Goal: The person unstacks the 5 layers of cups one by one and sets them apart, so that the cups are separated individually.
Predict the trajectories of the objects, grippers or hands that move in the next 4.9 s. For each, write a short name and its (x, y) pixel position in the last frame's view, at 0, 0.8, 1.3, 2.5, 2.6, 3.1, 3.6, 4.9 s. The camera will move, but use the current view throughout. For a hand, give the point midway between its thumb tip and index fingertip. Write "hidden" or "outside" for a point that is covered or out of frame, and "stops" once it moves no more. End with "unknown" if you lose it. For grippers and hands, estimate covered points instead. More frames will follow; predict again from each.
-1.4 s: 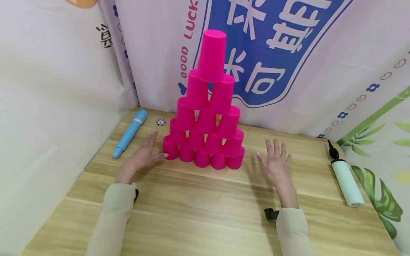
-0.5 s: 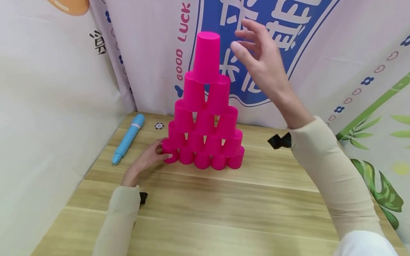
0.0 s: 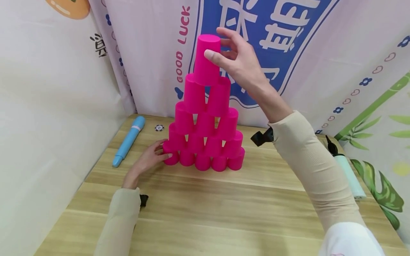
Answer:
pink plastic cup: (207, 60) (208, 58) (221, 52) (262, 68) (265, 70) (273, 87) (274, 109) (280, 129)
right hand: (207, 44) (205, 50) (220, 43) (261, 59) (264, 62) (271, 79) (270, 102) (276, 123)

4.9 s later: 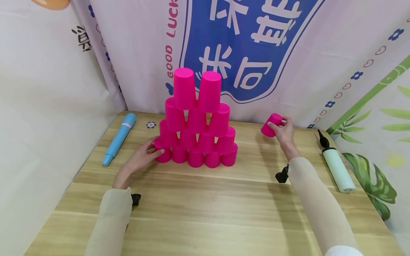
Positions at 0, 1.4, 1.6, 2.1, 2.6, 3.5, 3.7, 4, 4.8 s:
pink plastic cup: (272, 125) (275, 132) (283, 135) stops
pink plastic cup: (209, 92) (209, 92) (209, 92) (209, 92) (210, 92) (225, 87) (237, 86) (252, 87) (267, 100)
right hand: (269, 119) (271, 126) (273, 119) (246, 80) (212, 80) (222, 82) (234, 80) (249, 81) (262, 93)

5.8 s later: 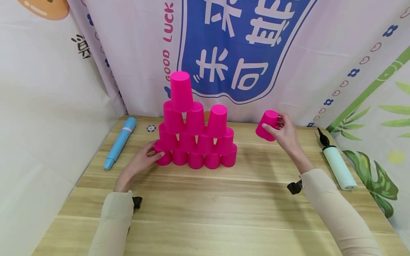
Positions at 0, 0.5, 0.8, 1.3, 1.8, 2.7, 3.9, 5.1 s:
pink plastic cup: (268, 124) (272, 133) (275, 138) (279, 140) (284, 138) (284, 137) (287, 134) (287, 134)
right hand: (263, 119) (268, 127) (270, 131) (275, 134) (281, 133) (285, 124) (198, 74) (178, 84)

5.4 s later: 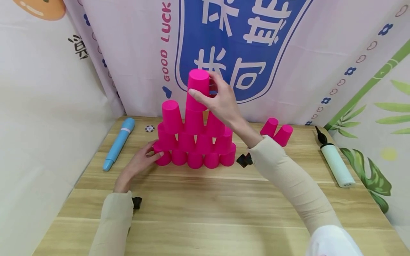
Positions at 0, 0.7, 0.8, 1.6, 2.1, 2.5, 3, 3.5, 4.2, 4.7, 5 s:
pink plastic cup: (197, 90) (223, 88) (226, 88) (249, 95) (254, 107) (260, 123) (264, 135) (264, 138) (267, 137) stops
right hand: (191, 84) (218, 82) (221, 81) (243, 88) (248, 101) (254, 118) (258, 129) (260, 132) (263, 132) stops

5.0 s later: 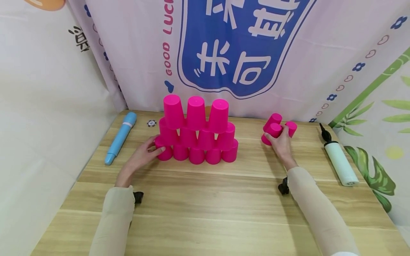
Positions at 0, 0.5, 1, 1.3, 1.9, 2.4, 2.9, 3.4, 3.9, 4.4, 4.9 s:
pink plastic cup: (218, 116) (218, 116) (218, 116) (218, 116) (221, 116) (235, 113) (248, 115) (259, 121) (262, 129) (269, 137) (278, 141)
right hand: (268, 129) (268, 116) (223, 99) (210, 103) (214, 110) (229, 107) (242, 108) (254, 114) (255, 121) (263, 129) (273, 133)

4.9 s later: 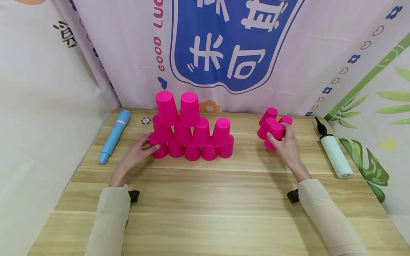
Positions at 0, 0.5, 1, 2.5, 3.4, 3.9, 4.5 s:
pink plastic cup: (274, 136) (281, 138) (285, 136) hidden (287, 135) stops
right hand: (269, 128) (277, 130) (281, 127) (270, 114) (177, 94) (177, 97) (188, 99)

